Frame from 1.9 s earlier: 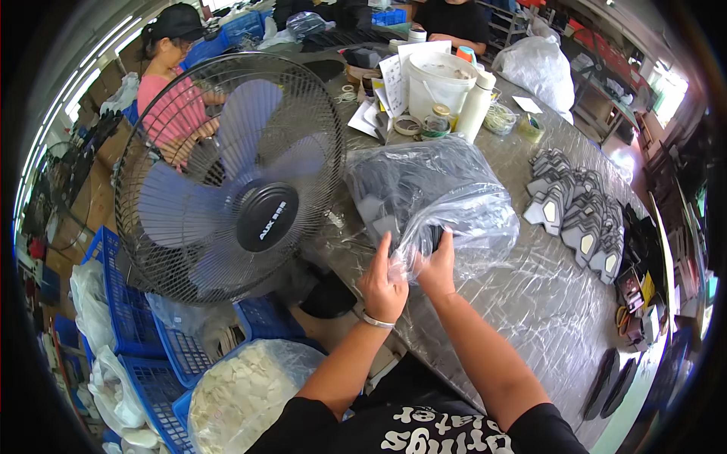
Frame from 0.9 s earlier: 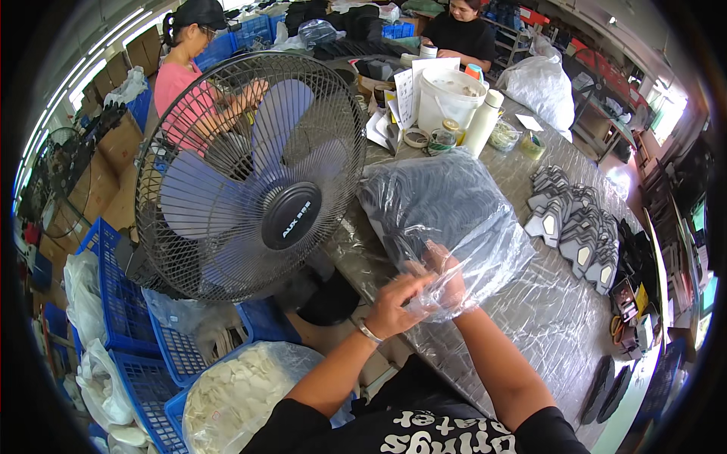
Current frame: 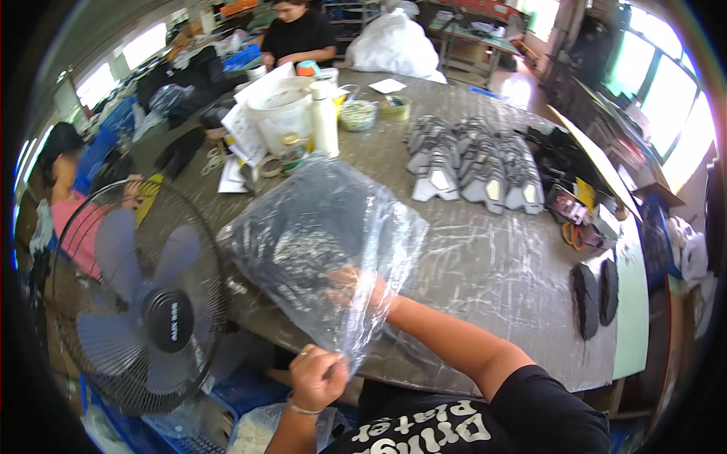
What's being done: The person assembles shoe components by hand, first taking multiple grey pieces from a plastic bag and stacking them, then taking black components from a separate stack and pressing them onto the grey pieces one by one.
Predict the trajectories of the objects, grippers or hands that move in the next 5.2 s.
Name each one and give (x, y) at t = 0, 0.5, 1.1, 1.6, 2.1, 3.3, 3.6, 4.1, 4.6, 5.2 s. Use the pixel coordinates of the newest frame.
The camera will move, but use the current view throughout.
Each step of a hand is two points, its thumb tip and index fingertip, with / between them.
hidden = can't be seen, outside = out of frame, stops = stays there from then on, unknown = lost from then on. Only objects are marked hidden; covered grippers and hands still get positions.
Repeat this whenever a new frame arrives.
stack of grey shoe pieces: (432, 157) (432, 157) (432, 157) (428, 160) (417, 173) (403, 174) (399, 188) (474, 237) (477, 232) (485, 245)
left hand: (342, 358)/(339, 359) (346, 368)/(338, 368) (435, 134)/(415, 116) (439, 110)/(429, 100) (429, 130)/(421, 131) (416, 133)/(397, 140) (408, 152)/(391, 162) (496, 206)/(478, 201) (483, 190)/(466, 167) (475, 304)/(457, 235)
right hand: (331, 298)/(329, 272) (326, 239)/(357, 206) (437, 249)/(446, 216) (413, 224)/(413, 192) (411, 216)/(415, 189) (404, 200)/(410, 157) (393, 222)/(402, 177) (449, 275)/(470, 237) (462, 275)/(487, 225) (486, 254)/(512, 231)

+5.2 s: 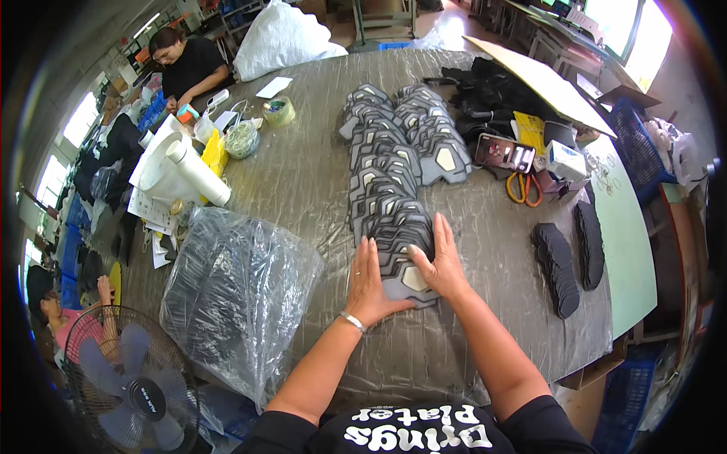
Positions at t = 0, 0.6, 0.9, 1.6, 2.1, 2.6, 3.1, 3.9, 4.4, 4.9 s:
stack of grey shoe pieces: (400, 244) (397, 255) (397, 255) (401, 284) (405, 287) (400, 293) stops
stack of black patches: (556, 269) (556, 269) (556, 269) (556, 269) (556, 269) (556, 269) (550, 264) (574, 309) (563, 314) (563, 314)
grey shoe piece: (411, 284) (404, 308) (404, 308) (404, 308) (410, 337) (406, 347) stops
left hand: (412, 307)/(365, 241) (368, 216)/(336, 194) (386, 200)/(365, 175) (377, 247)/(359, 218) (407, 355)/(381, 309) (396, 357)/(384, 321) (408, 361)/(393, 325) stops
right hand: (405, 253)/(437, 213) (416, 166)/(436, 147) (396, 166)/(410, 143) (382, 252)/(390, 215) (399, 330)/(401, 293) (429, 328)/(441, 294) (530, 260)/(564, 228) (566, 297)/(603, 264) (558, 300)/(575, 288) (590, 290)/(585, 292)

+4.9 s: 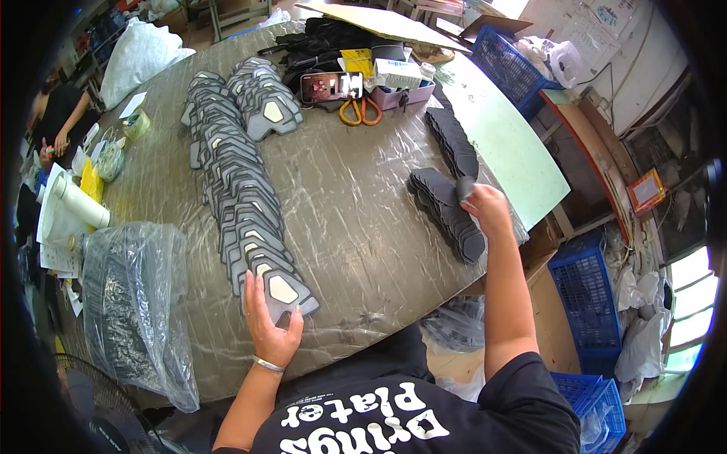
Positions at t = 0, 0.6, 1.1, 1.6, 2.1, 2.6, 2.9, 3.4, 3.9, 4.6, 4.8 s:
stack of grey shoe pieces: (256, 244) (256, 244) (256, 244) (250, 241) (257, 214) stops
grey shoe piece: (282, 295) (282, 295) (282, 295) (290, 282) (303, 245) (318, 292) (345, 303) stops
black patch: (465, 188) (311, 303) (317, 327) (335, 319) (366, 272) (360, 273) (354, 269) (346, 294) (345, 297) stops
left hand: (293, 311)/(258, 277) (316, 326)/(313, 326) (310, 344)/(299, 340) (303, 300)/(297, 258) (320, 258)/(294, 221) (339, 350)/(323, 315) (355, 349)/(336, 318) (341, 341)/(330, 319) (343, 341)/(332, 320) (344, 340)/(333, 304) (344, 337)/(334, 304)
right hand: (472, 185)/(468, 190) (331, 333)/(327, 327) (337, 322)/(344, 314) (351, 316)/(354, 321) (378, 275)/(381, 283) (380, 274)/(381, 284) (374, 271)/(375, 280) (364, 295)/(369, 302) (361, 296)/(368, 304) (358, 300)/(368, 306) (364, 302)/(379, 300)

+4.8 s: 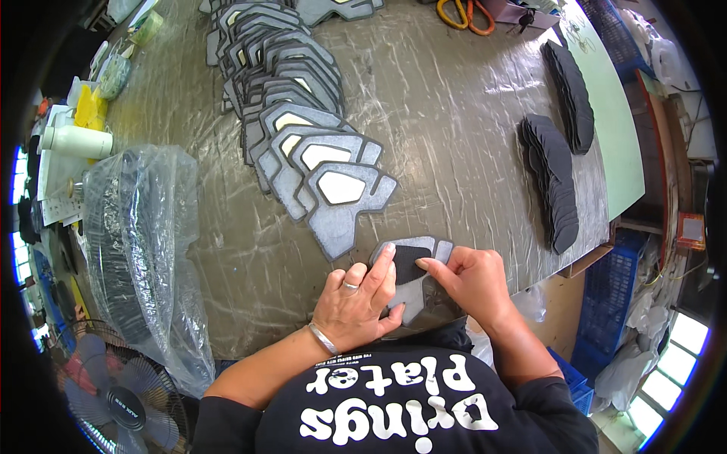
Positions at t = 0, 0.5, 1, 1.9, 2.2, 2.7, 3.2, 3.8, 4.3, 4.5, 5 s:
grey shoe piece: (407, 272) (403, 273) (400, 272) (280, 282) (249, 283) (236, 294) stops
black patch: (408, 263) (403, 262) (399, 261) (270, 275) (242, 279) (228, 286) stops
grey shoe piece: (343, 200) (343, 200) (343, 200) (341, 202) (373, 227) (401, 273) (402, 273) (403, 273) (408, 309) stops
black patch: hidden hidden hidden hidden hidden hidden (546, 142) (579, 163) (570, 157) (584, 157) (528, 217)
left hand: (393, 304)/(393, 267) (396, 295)/(394, 253) (377, 307)/(387, 275) (269, 269)/(258, 242) (262, 269)/(234, 234) (389, 293)/(391, 259) unknown
right hand: (428, 266)/(446, 267) (414, 293)/(409, 252) (419, 298)/(410, 273) (359, 230)/(373, 177) (403, 225)/(401, 185) (538, 164)/(553, 157) (539, 157)/(545, 160) (589, 172)/(585, 167) (583, 162)/(577, 161) (598, 174)/(594, 170) (502, 242)/(512, 233)

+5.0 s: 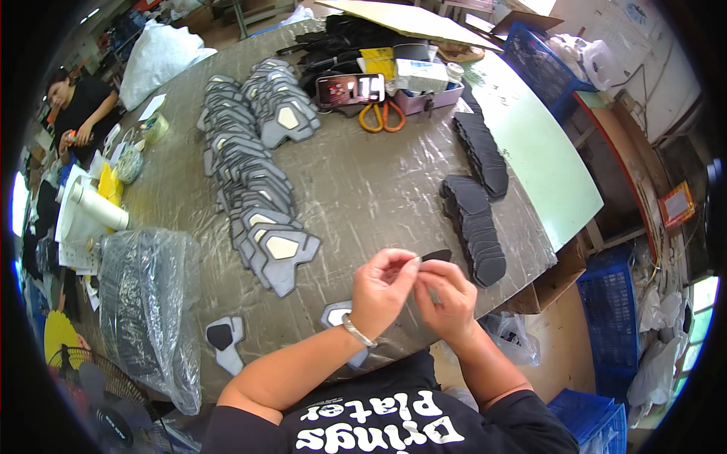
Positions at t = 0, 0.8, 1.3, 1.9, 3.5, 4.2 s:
black patch: (435, 258) (361, 318) (348, 317) (352, 318) (350, 317) (342, 314)
left hand: (416, 265)/(415, 255) (337, 344)/(332, 328) (342, 353)/(336, 334) (343, 351)/(343, 326) (341, 361)/(343, 331) (355, 328)/(336, 299)
right hand: (417, 282)/(419, 271) (389, 310)/(391, 321) (369, 314)/(377, 324) (369, 315)/(376, 325) (375, 351)/(359, 325) (378, 326)/(373, 303)

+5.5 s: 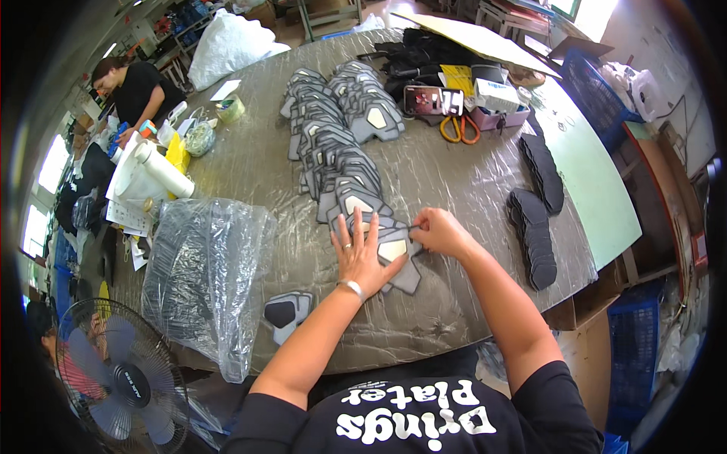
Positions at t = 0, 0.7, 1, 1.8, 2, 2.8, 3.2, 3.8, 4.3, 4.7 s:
grey shoe piece: (396, 257) (416, 303) (416, 304) (418, 321) (418, 321) (418, 321) (418, 309) stops
black patch: hidden hidden (527, 203) (534, 212) (581, 217) (432, 290) (426, 303) (418, 303) stops
left hand: (401, 258)/(372, 214) (413, 328)/(406, 292) (412, 324)/(405, 290) (520, 243)/(526, 220) (524, 240)/(524, 221) (408, 289)/(406, 285) (401, 331)/(403, 313) (404, 334)/(404, 313) (402, 332)/(409, 305) (400, 329)/(414, 300)
right hand: (415, 232)/(418, 226) (523, 217)/(532, 208) (527, 209)/(531, 210) (540, 211)/(537, 213) (584, 229)/(581, 226) (450, 286)/(460, 282) (437, 297)/(449, 308) (427, 300)/(440, 308) (433, 295)/(447, 299) (431, 296)/(440, 297)

